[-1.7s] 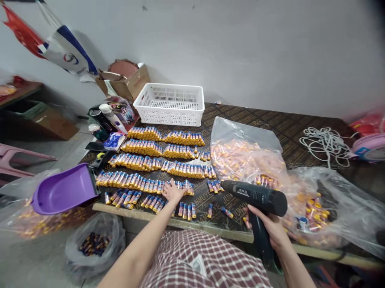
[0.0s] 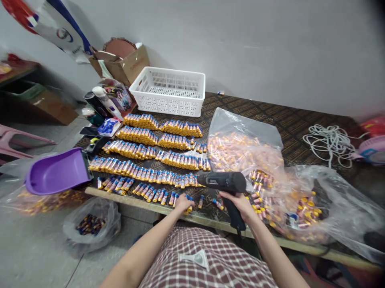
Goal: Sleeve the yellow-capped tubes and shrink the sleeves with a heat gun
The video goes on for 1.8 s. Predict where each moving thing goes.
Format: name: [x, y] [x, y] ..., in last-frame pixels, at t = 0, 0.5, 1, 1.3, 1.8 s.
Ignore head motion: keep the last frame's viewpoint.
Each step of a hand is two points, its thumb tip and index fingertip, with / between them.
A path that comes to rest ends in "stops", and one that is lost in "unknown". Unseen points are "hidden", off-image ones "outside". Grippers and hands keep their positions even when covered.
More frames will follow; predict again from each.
black heat gun: [226, 187] [250, 206] [226, 199] [225, 184] [215, 177]
left hand: [192, 206]/[188, 199] [190, 198]/[187, 191] [157, 212]/[154, 212] [156, 215]/[153, 216] [164, 207]/[163, 206]
right hand: [220, 192]/[220, 194] [244, 211]/[244, 215] [221, 206]/[223, 207] [218, 189]/[220, 190] [209, 184]/[210, 184]

